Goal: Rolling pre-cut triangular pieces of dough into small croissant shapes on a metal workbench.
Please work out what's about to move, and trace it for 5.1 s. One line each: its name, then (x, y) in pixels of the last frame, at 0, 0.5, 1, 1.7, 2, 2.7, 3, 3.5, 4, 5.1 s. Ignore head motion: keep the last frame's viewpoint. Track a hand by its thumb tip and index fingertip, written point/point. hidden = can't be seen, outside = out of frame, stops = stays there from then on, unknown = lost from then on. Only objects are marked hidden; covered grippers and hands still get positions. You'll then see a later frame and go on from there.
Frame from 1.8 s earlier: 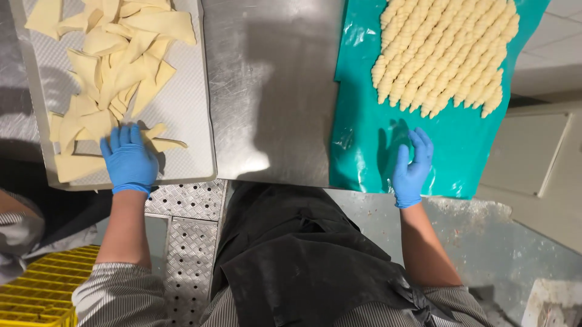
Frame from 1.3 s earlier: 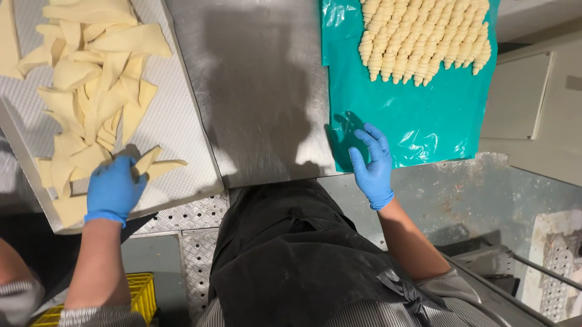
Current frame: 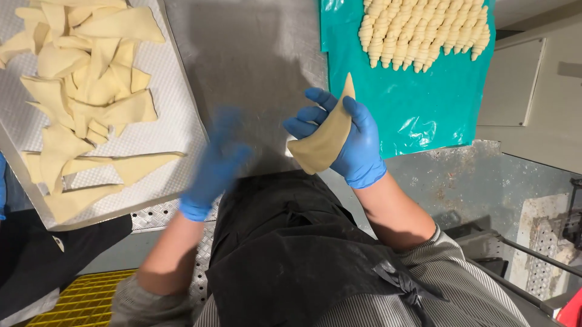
dough triangle for a croissant: (326, 141) (286, 134) (293, 142) (285, 78) (275, 118) (278, 117) (275, 117) (278, 106) (279, 115) (277, 107)
flat dough triangle: (323, 145) (284, 136) (289, 142) (153, 121) stops
left hand: (238, 146)/(222, 120) (290, 151)/(283, 127) (285, 159)/(285, 134) (212, 122)/(191, 102) (272, 150)/(274, 136) (298, 166)/(293, 138) (303, 170)/(294, 140) (304, 170)/(297, 139) (277, 151)/(280, 141) (283, 154)/(281, 130)
right hand: (352, 101)/(312, 95) (302, 162)/(305, 130) (314, 154)/(310, 135) (296, 96)/(292, 87) (289, 153)/(281, 137) (295, 125)/(294, 113) (275, 119)/(281, 113) (268, 71)/(264, 60) (297, 149)/(289, 140) (292, 155)/(288, 129)

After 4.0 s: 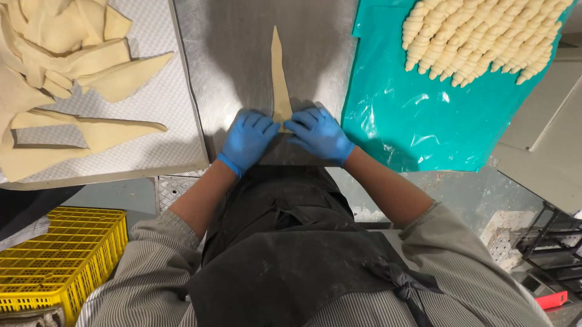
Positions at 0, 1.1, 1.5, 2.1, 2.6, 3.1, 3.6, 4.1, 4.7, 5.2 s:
dough triangle for a croissant: (280, 91) (280, 81) (280, 79) (277, 59) (308, 143) (396, 214) (476, 232) (557, 235) (555, 233) (566, 221)
left hand: (271, 132)/(276, 123) (277, 137)/(280, 109) (278, 131)/(280, 102) (248, 141)/(234, 111) (259, 146)/(268, 132) (308, 184)/(317, 168) (395, 198)/(399, 185) (451, 204)/(455, 192) (468, 201)/(472, 190) (488, 204)/(497, 193)
right hand: (294, 136)/(287, 125) (287, 140)/(288, 110) (285, 131)/(287, 101) (278, 84)/(270, 59) (318, 133)/(313, 116) (374, 198)/(369, 161) (451, 220)/(435, 183) (518, 221)/(493, 188) (516, 218)/(491, 187) (518, 201)/(507, 177)

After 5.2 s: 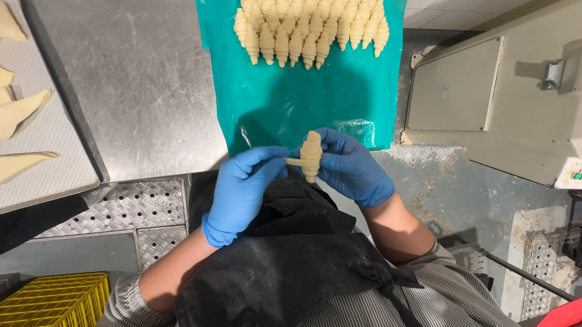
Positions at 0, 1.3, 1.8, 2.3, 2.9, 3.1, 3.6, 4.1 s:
dough triangle for a croissant: (311, 157) (329, 58) (305, 53) (274, 47) stops
long dough triangle for a croissant: (18, 164) (18, 164) (18, 164) (38, 171) (9, 148) (9, 142) (23, 144) (92, 108)
dough triangle for a croissant: hidden hidden hidden (41, 173) (30, 149) (34, 143) (46, 145) (27, 140)
flat dough triangle: hidden hidden hidden (42, 173) (30, 149) (34, 143) (47, 145) (27, 140)
left hand: (280, 165)/(286, 152) (262, 145)/(259, 124) (56, 147)/(38, 142) (19, 174)/(3, 177) (2, 168)/outside outside (6, 168)/outside outside
right hand: (321, 157)/(307, 136) (326, 56)/(357, 34) (299, 68)/(317, 39) (224, 112)/(227, 89) outside (3, 169)/outside (33, 151)/(27, 144) (97, 98)/(95, 87)

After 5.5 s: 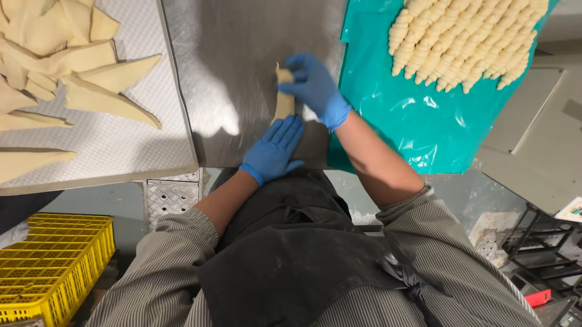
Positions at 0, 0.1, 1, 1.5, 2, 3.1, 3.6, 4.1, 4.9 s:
long dough triangle for a croissant: (285, 98) (289, 84) (286, 73) (298, 94) (297, 95) (297, 79) (300, 89) (295, 103) (457, 224)
left hand: (303, 162)/(300, 124) (302, 162)/(300, 124) (294, 150)/(290, 118) (285, 138)/(289, 122) (279, 134)/(287, 125) (284, 130)/(289, 103) (266, 116)/(259, 85) (260, 130)/(244, 101) (373, 197)/(377, 186)
right hand: (283, 86)/(288, 63) (286, 69)/(290, 37) unknown

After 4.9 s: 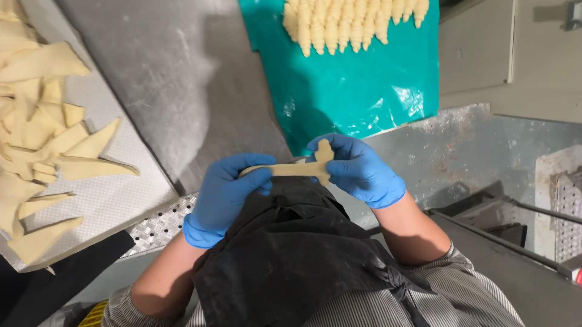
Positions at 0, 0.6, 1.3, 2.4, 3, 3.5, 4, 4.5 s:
long dough triangle for a croissant: (316, 166) (445, 154) (491, 136) (481, 98) (412, 33) (385, 36) (353, 40) (353, 40)
left hand: (266, 173)/(273, 163) (366, 158)/(365, 150) (410, 149)/(411, 140) (402, 71)/(414, 52) (365, 111)/(365, 85) (178, 169)/(148, 161) (72, 163)/(70, 162) (74, 182)/(56, 182)
right hand: (327, 174)/(310, 146) (426, 165)/(400, 145) (459, 146)/(430, 128) (471, 103)/(459, 92) (376, 52)/(391, 33) (340, 75)/(357, 45) (292, 120)/(295, 100) (273, 141)/(277, 120)

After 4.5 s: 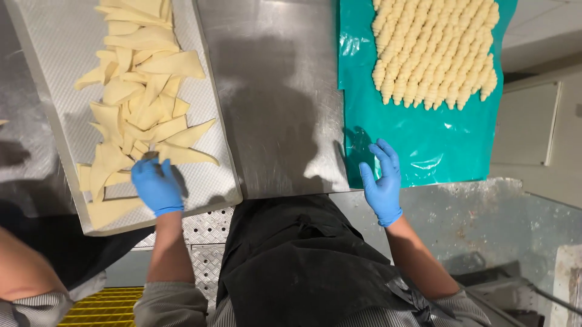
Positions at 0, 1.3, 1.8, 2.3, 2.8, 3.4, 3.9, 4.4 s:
dough triangle for a croissant: (180, 155) (302, 147) (299, 154) (307, 149) (309, 146) (302, 86) (300, 130) (302, 139)
flat dough triangle: (180, 156) (300, 147) (298, 153) (303, 150) (291, 164) (174, 136) (178, 144) (178, 144)
left hand: (166, 161)/(152, 158) (300, 171)/(302, 156) (295, 167)/(295, 164) (297, 165)/(298, 160) (277, 164)/(278, 163) (182, 135)/(152, 123) (289, 157)/(296, 144) (294, 174)/(301, 162)
right hand: (359, 164)/(369, 146) (313, 166)/(312, 149) (317, 164)/(311, 152) (326, 159)/(321, 151) (323, 148)/(318, 135) (304, 94)/(300, 84) (306, 157)/(302, 144) (312, 168)/(305, 158)

